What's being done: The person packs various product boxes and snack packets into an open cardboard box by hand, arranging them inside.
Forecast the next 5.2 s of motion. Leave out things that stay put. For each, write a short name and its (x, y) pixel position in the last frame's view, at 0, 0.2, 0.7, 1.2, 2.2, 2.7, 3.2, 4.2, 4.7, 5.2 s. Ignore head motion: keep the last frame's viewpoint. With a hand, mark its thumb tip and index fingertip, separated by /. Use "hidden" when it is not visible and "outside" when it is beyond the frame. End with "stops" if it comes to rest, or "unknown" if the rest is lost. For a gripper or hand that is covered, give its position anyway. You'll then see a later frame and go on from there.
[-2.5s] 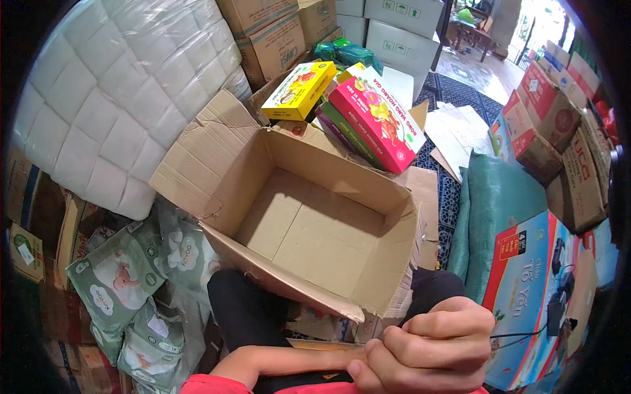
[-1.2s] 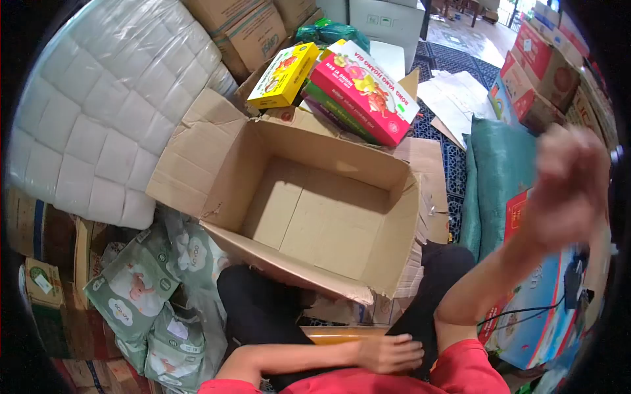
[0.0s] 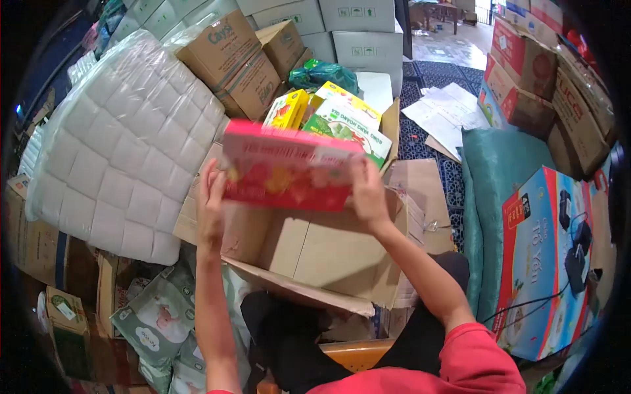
pink and white product box: (291, 169) (294, 243) (343, 229) (351, 229) stops
green and white product box: (347, 133) (347, 133) (347, 133) (347, 133) (349, 137) (315, 160) (292, 249) (338, 271) stops
left hand: (226, 173)/(229, 163) (253, 219)/(252, 228) (311, 214)/(310, 223) (317, 216)/(318, 223) (313, 129)/(307, 126) (263, 168)/(260, 163) (258, 223)/(242, 234) (320, 262)/(313, 258) (304, 159)/(303, 158) (318, 134)/(302, 131)
right hand: (351, 165)/(356, 163) (329, 225)/(327, 233) (354, 218)/(358, 222) (353, 213)/(353, 218) (358, 156)/(382, 149) (373, 146)/(373, 145) (326, 223)/(332, 241) (350, 265)/(352, 259) (336, 170)/(336, 172) (352, 169)/(368, 152)

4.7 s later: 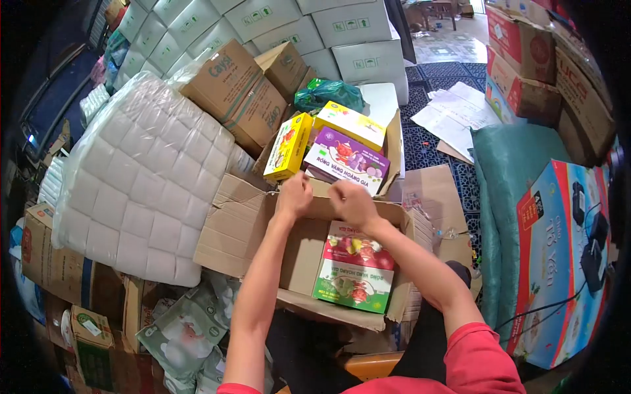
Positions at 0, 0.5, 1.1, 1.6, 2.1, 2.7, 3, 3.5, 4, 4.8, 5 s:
purple and white product box: (346, 161) (349, 158) (346, 159) (281, 222) (305, 260) (304, 254) (305, 252) (300, 254) stops
yellow and white product box: hidden hidden hidden (345, 167) (345, 167) (345, 167) (345, 167) (345, 167) (345, 167) (312, 149) (300, 214)
left hand: (309, 183)/(308, 182) (322, 157)/(307, 155) (315, 155)/(312, 155) (258, 240)/(270, 237) (300, 258)/(311, 256) (304, 260)/(305, 265) (315, 279)/(306, 278) (282, 228)/(279, 219) (316, 166)/(311, 155) (287, 169)/(258, 152) (255, 218)/(245, 220)
right hand: (336, 193)/(337, 194) (358, 188)/(372, 170) (365, 159)/(383, 163) (306, 201)/(309, 182) (299, 246)/(302, 236) (323, 253)/(310, 237) (327, 258)/(315, 245) (299, 203)/(291, 198) (356, 168)/(358, 168) (354, 156)/(360, 153) (344, 209)/(353, 209)

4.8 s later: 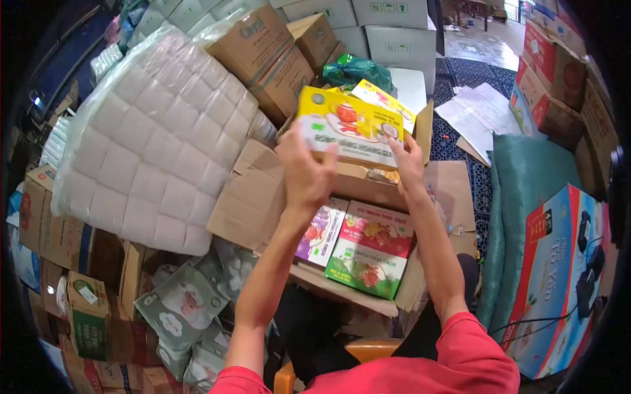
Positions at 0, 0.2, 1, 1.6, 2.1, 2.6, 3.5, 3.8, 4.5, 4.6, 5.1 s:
yellow and white product box: (350, 126) (331, 192) (379, 223) stops
yellow and white product box: (315, 119) (315, 119) (315, 119) (315, 119) (315, 121) (315, 120) (349, 244) (351, 264) (351, 260) (347, 257) (339, 263)
left hand: (332, 145)/(300, 123) (287, 193)/(273, 192) (352, 218)/(347, 215) (341, 214)/(339, 212) (302, 139)/(304, 139) (309, 127)/(309, 131) (308, 240)/(302, 232) (324, 255)/(316, 241) (317, 228)/(309, 232) (313, 223)/(305, 228) (313, 248)/(305, 243)
right hand: (391, 140)/(395, 138) (379, 194)/(385, 194) (388, 221)/(396, 229) (372, 230)/(379, 213) (353, 239)/(354, 229) (353, 239)/(354, 227) (375, 245)/(378, 252) (380, 259)/(387, 275) (384, 249)/(391, 262) (378, 253)/(383, 265) (350, 278)/(369, 262)

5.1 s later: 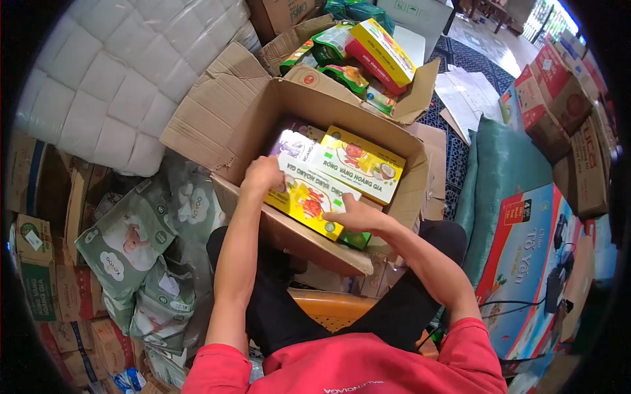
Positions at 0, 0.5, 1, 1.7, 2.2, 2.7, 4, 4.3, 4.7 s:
yellow and white product box: (310, 198) (338, 209) stops
yellow and white product box: (384, 51) (384, 51) (384, 51) (384, 51) (387, 51) (350, 93) (292, 149) stops
left hand: (283, 176)/(273, 170) (314, 196)/(298, 192) (311, 198)/(297, 191) (357, 53)/(354, 52) (368, 23)/(358, 22) (316, 127)/(268, 96) (297, 175)/(275, 132) (296, 178)/(278, 135) (297, 178)/(279, 136)
right hand: (326, 216)/(346, 202) (362, 218)/(379, 210) (336, 205)/(343, 194) (348, 159)/(348, 156) (352, 153)/(351, 151) (394, 115)/(354, 106) (302, 182)/(303, 173) (319, 192)/(319, 181) (352, 202)/(357, 192)

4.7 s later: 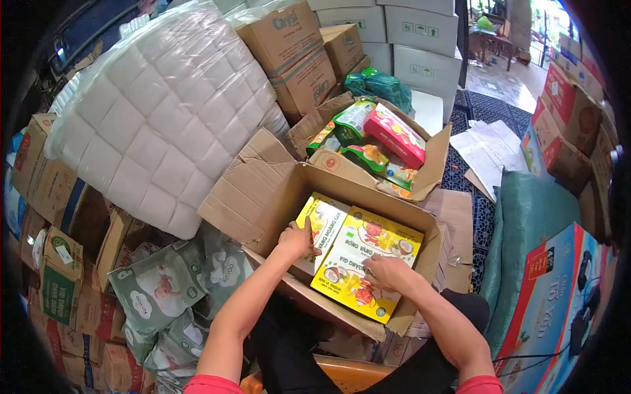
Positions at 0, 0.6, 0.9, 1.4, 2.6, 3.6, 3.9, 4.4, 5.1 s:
pink and white product box: (395, 135) (395, 135) (395, 135) (396, 137) (354, 239) (377, 243) (377, 242) (379, 239) (386, 240)
left hand: (320, 255)/(304, 217) (320, 255)/(304, 217) (345, 225)/(337, 217) (387, 124)/(381, 131) (323, 242)/(317, 236) (346, 247)/(340, 226) (341, 250)/(341, 226) (298, 223)/(297, 223) (328, 232)/(326, 229)
right hand: (368, 278)/(373, 269) (367, 278)/(373, 270) (367, 263)/(370, 258) (352, 258)/(352, 256) (384, 238)/(385, 237) (413, 243)/(419, 235) (393, 243)/(392, 238) (364, 274)/(361, 265) (355, 258)/(360, 257)

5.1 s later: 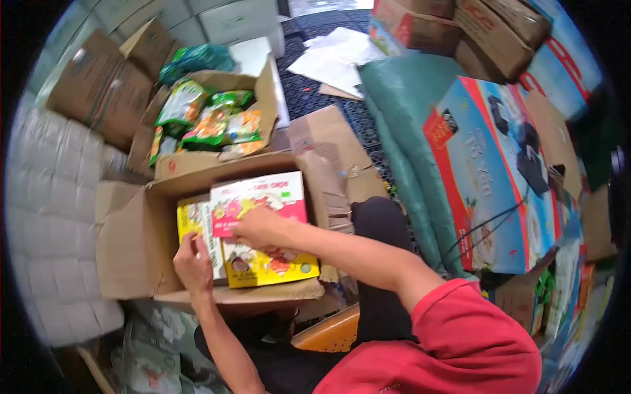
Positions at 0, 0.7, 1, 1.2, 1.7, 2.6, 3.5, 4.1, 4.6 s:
pink and white product box: (258, 203) (265, 202) (264, 204) (264, 204) (264, 204) (251, 213) (262, 203) (206, 189) (222, 94)
left hand: (198, 237)/(196, 234) (440, 309)/(459, 303) (452, 360)/(456, 360) (450, 362)/(453, 362) (453, 357)/(456, 355) (201, 213)/(204, 204) (226, 226)/(207, 217) (167, 226)/(151, 216) (191, 96)/(184, 86)
right hand: (241, 241)/(245, 236) (241, 219)/(248, 213) (247, 239)/(248, 229) (245, 250)/(242, 236) (245, 262)/(240, 247) (266, 204)/(290, 163) (278, 205)/(278, 204) (252, 185)/(258, 162) (246, 95)/(251, 97)

